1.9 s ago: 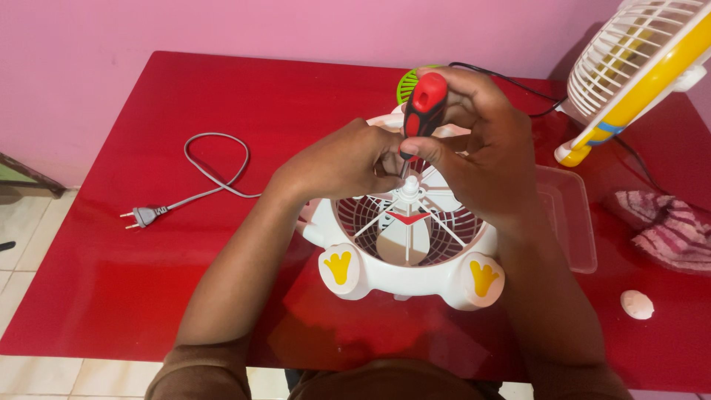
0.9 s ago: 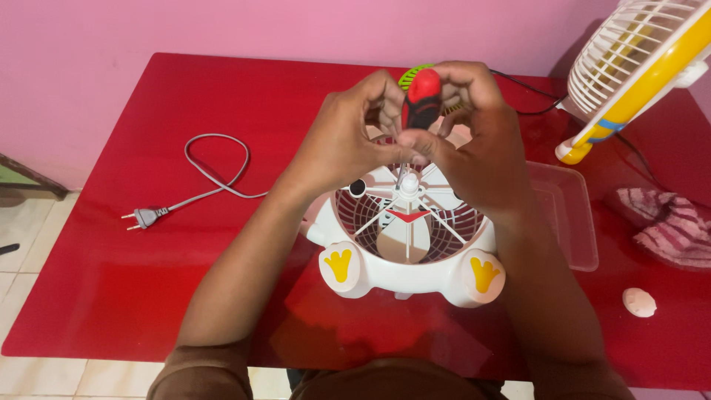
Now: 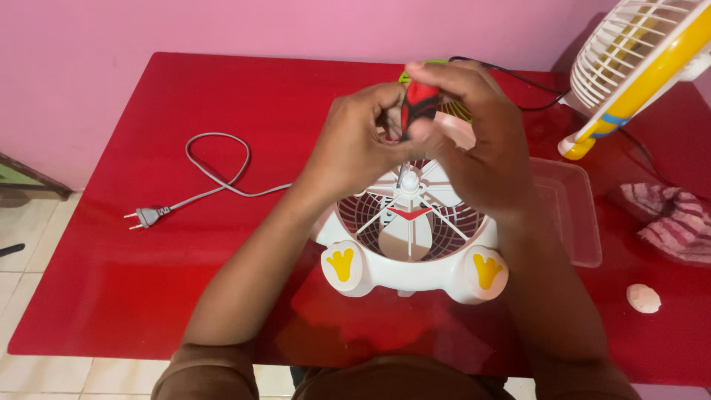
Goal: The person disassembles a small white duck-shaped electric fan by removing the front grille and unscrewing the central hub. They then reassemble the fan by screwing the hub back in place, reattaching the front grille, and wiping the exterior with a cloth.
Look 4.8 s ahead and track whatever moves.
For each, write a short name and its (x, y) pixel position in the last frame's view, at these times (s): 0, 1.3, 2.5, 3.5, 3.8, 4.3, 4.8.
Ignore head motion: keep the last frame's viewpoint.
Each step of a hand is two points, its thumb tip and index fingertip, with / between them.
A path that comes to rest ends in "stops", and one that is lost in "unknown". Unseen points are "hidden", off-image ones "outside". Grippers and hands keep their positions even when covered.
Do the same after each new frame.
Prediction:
red and black screwdriver: (417, 113) (421, 118) (416, 114) (409, 121) (410, 115) (410, 119) (462, 99)
left hand: (421, 147)/(413, 116) (420, 143)/(426, 103) (419, 140)/(422, 92) (430, 154)/(426, 93) (413, 144)/(421, 108) (418, 156)/(421, 105) (421, 159)/(436, 102)
right hand: (411, 126)/(420, 73) (416, 134)/(425, 75) (412, 120)/(416, 69) (418, 127)/(411, 73) (416, 129)/(421, 66) (412, 131)/(420, 71) (459, 103)/(471, 63)

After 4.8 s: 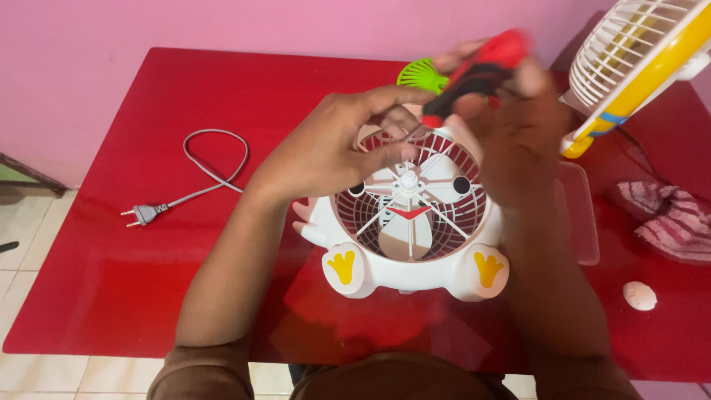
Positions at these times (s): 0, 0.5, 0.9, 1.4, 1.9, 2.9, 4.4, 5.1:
white duck-shaped fan: (409, 206) (409, 206) (410, 205) (406, 202) (386, 122) (381, 102) (378, 95) (373, 96)
red and black screwdriver: (461, 91) (544, 73) (517, 98) (485, 116) (505, 74) (493, 78) (478, 177) hidden
round green fan grille: (427, 79) (427, 79) (427, 79) (427, 79) (427, 79) (427, 79) (427, 79) (459, 93)
left hand: (419, 153)/(434, 95) (402, 182)/(416, 174) (405, 192)/(409, 179) (368, 140)/(341, 133) (346, 63)/(309, 22) (345, 119)/(343, 4) (303, 99)/(300, 9) (329, 115)/(312, 24)
right hand: (458, 96)/(470, 55) (509, 79)/(530, 70) (493, 115)/(518, 109) (460, 152)/(462, 120) (459, 91)/(499, 78) (439, 113)/(486, 77) (454, 155)/(473, 136) (419, 136)/(428, 119)

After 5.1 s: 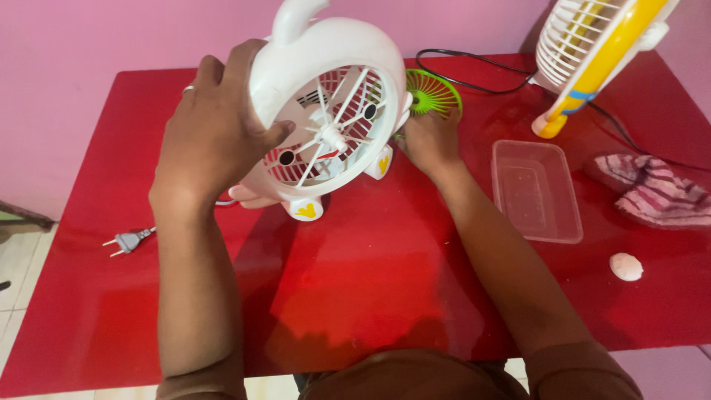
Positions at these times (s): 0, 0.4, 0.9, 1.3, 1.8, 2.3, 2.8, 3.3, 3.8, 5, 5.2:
white duck-shaped fan: (324, 113) (323, 117) (321, 115) (331, 108) (304, 113) (304, 113) (304, 113) (304, 113) (314, 107) (333, 114) (332, 115)
round green fan grille: (428, 96) (429, 95) (453, 74) (505, 11) (305, 33) (338, 110) (340, 139) stops
left hand: (292, 133)/(263, 47) (288, 125)/(261, 43) (273, 100)/(259, 43) (303, 91)/(271, 25) (252, 54)/(236, 10) (294, 134)/(292, 92) (280, 145)/(268, 129) (280, 148)/(264, 134) (319, 152)/(290, 27) (306, 161)/(271, 33) (297, 165)/(265, 53)
right hand: (398, 140)/(404, 122) (399, 134)/(411, 130) (488, 55)/(495, 57) (554, 19)/(561, 32) (352, 155)/(373, 137) (409, 101)/(421, 50) (397, 126)/(405, 102) (391, 126)/(404, 100) (380, 119)/(398, 87) (383, 148)/(419, 67) (390, 146)/(424, 65)

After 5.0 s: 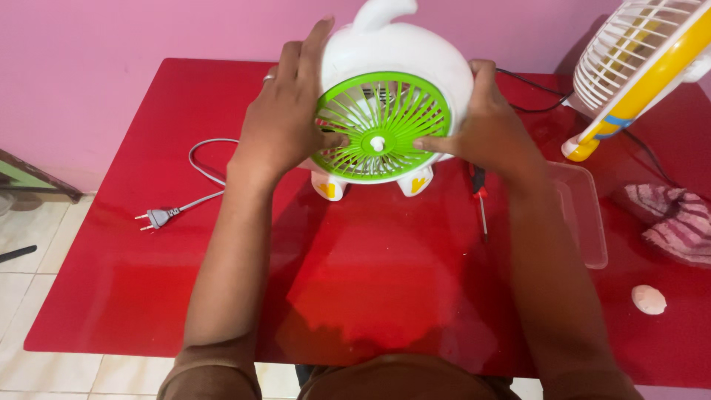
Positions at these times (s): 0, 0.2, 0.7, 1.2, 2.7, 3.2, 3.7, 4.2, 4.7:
white duck-shaped fan: (387, 102) (386, 103) (406, 108) (407, 107) (408, 109) (411, 96) (466, 3) (500, 38) (511, 46)
round green fan grille: (380, 130) (379, 132) (403, 135) (403, 135) (403, 135) (400, 124) (404, 55) (420, 122) (423, 127)
left hand: (342, 151)/(327, 23) (333, 154)/(316, 42) (362, 155)/(337, 54) (363, 153)/(335, 50) (361, 152)/(334, 53) (361, 139)/(326, 37) (370, 89)/outside (386, 164)/(398, 31) (390, 165)/(395, 37)
right hand: (417, 145)/(462, 68) (425, 143)/(468, 66) (442, 141)/(478, 62) (442, 145)/(476, 59) (441, 142)/(482, 66) (607, 130)/(614, 54) (620, 159)/(628, 114) (623, 144)/(617, 136) (598, 153)/(618, 134)

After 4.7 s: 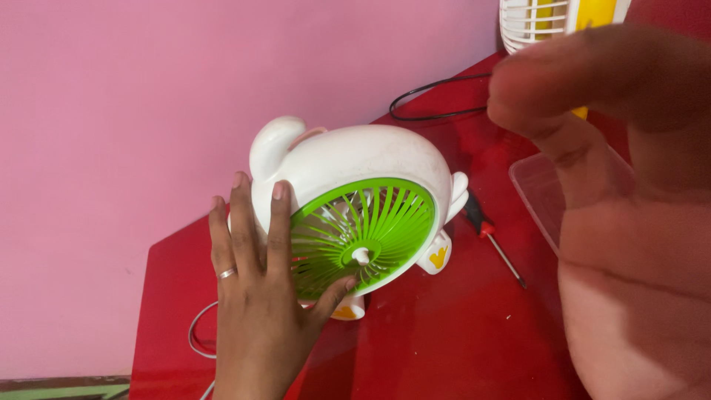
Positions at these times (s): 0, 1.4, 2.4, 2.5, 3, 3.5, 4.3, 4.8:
white duck-shaped fan: (353, 206) (331, 201) (334, 191) (328, 190) (327, 212) (324, 212) (351, 252) (339, 207)
round green fan grille: (359, 239) (338, 231) (360, 205) (355, 206) (367, 212) (368, 209) (380, 242) (384, 247)
small round white hub cap: outside outside (660, 243) (545, 249) (390, 223) (379, 221) (393, 211) (401, 208)
left hand: (351, 284)/(277, 186) (307, 263)/(226, 176) (317, 271)/(250, 254) (321, 280)/(250, 260) (352, 301)/(280, 285) (362, 316)/(299, 295) (390, 184)/(385, 105) (391, 213)/(380, 124)
right hand: (522, 266)/(527, 247) (375, 218)/(363, 131) (663, 256)/(656, 210) (550, 255)/(539, 213) (400, 228)/(393, 192) (391, 231)/(386, 203) (397, 221)/(406, 199) (396, 221)/(408, 193)

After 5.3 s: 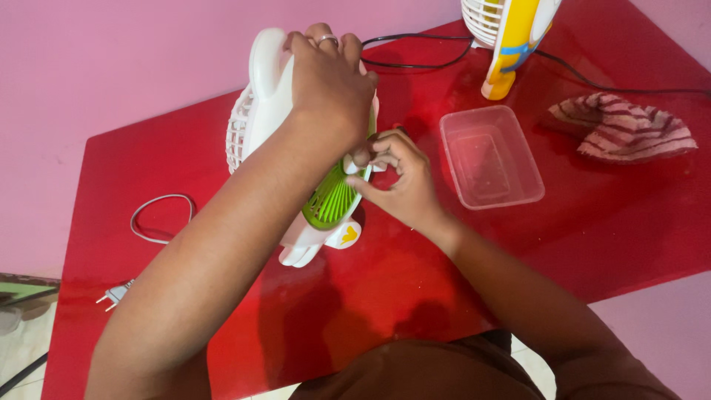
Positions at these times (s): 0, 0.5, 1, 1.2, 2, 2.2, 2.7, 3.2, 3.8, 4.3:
left hand: (350, 166)/(360, 77) (352, 166)/(363, 79) (358, 163)/(365, 78) (354, 162)/(365, 79) (357, 163)/(365, 77) (375, 151)/(361, 82) (359, 123)/(352, 92) (368, 135)/(367, 81) (369, 124)/(365, 94) (366, 124)/(363, 92)
right hand: (351, 179)/(368, 155) (353, 174)/(371, 157) (357, 180)/(376, 161) (363, 182)/(382, 162) (353, 182)/(373, 167) (357, 181)/(378, 154) (356, 178)/(367, 154) (354, 174)/(362, 143) (357, 178)/(366, 149) (357, 175)/(369, 153)

